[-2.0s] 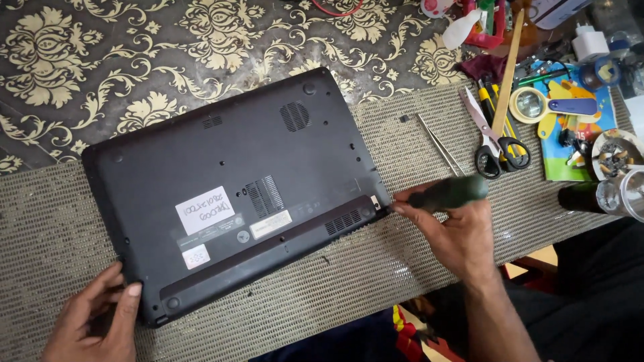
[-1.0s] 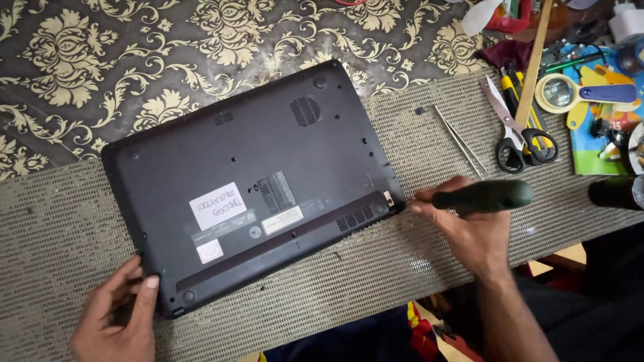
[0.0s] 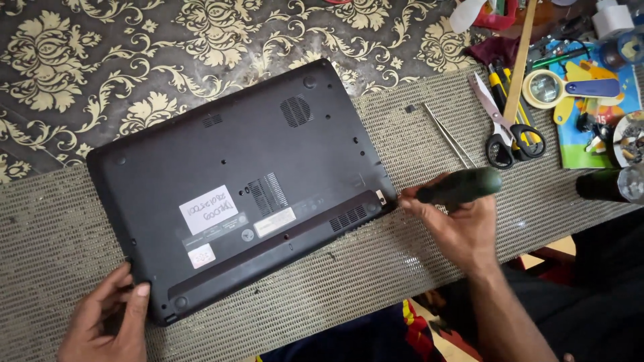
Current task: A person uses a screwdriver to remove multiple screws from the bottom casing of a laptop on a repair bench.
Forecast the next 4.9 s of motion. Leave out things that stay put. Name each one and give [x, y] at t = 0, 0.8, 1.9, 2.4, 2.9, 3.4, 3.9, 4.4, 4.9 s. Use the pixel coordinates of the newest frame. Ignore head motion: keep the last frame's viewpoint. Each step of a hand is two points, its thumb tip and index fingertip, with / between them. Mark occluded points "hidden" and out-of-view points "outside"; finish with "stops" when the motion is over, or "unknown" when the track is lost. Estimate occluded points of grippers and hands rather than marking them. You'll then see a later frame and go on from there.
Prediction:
green-handled screwdriver: [445, 190] [455, 208] [404, 238] [392, 232] [390, 227] [509, 172] [454, 180] [433, 190] [441, 196]
left hand: [142, 283]/[121, 263] [215, 288]/[213, 274] [281, 279]/[281, 267] [299, 277]/[303, 266] [303, 271]/[298, 262] [130, 281]/[118, 258] [149, 285]/[123, 265] stops
right hand: [406, 205]/[415, 192] [404, 226]/[419, 189] [358, 259]/[370, 244] [357, 252]/[367, 233] [348, 246]/[360, 226] [441, 184]/[467, 162] [402, 193]/[420, 172] [386, 200]/[400, 188] [385, 205]/[401, 197]

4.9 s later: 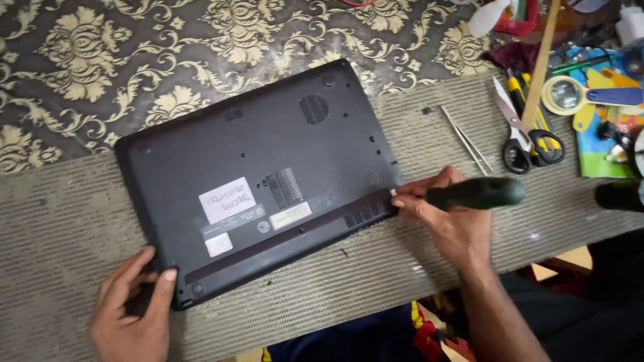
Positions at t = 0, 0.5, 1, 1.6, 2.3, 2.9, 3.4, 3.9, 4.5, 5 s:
green-handled screwdriver: [458, 195] [470, 198] [454, 196] [461, 185] [465, 186] [382, 218] [380, 202] [379, 201] [390, 225] [346, 220]
left hand: [171, 270]/[147, 249] [174, 278]/[149, 253] [158, 279]/[141, 254] [151, 282]/[144, 257] [162, 281]/[150, 257] [311, 282]/[302, 249] [305, 262]/[310, 246] [313, 261]/[301, 241] [274, 264]/[268, 253] [249, 272]/[250, 258]
right hand: [401, 202]/[417, 195] [411, 201]/[417, 188] [432, 194]/[433, 190] [453, 188]/[451, 168] [414, 192]/[428, 195] [348, 245]/[357, 213] [349, 228]/[356, 197] [346, 227]/[360, 197] [344, 244]/[368, 213] [316, 239]/[330, 207]

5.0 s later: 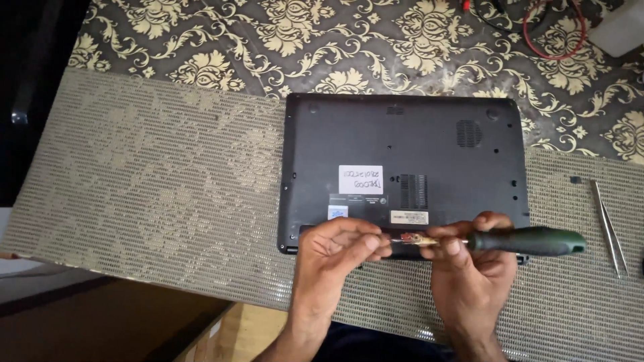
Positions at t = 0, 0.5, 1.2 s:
green-handled screwdriver: [490, 240] [440, 213] [326, 206]
left hand: [380, 244]/[383, 234] [347, 239]/[344, 224] [278, 241]/[272, 219]
right hand: [451, 244]/[474, 223] [400, 219]/[420, 199] [295, 241]/[300, 208]

